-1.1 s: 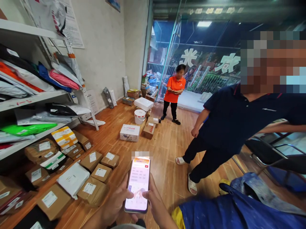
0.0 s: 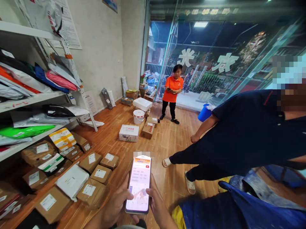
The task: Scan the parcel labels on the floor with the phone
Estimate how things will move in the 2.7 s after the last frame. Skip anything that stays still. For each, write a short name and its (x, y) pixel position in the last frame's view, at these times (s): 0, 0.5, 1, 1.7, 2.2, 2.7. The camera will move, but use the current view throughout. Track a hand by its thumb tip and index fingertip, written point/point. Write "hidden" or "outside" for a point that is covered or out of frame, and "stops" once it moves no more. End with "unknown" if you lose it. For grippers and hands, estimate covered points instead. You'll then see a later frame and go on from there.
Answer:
left hand: (134, 193)/(135, 173) (135, 194)/(136, 175) (135, 193)/(136, 177) (134, 198)/(135, 177) (131, 200)/(128, 176) (129, 195)/(127, 172)
right hand: (147, 188)/(143, 168) (147, 189)/(142, 171) (144, 195)/(142, 171) (142, 204)/(141, 173) (147, 170)/(139, 176) (144, 175)/(139, 173)

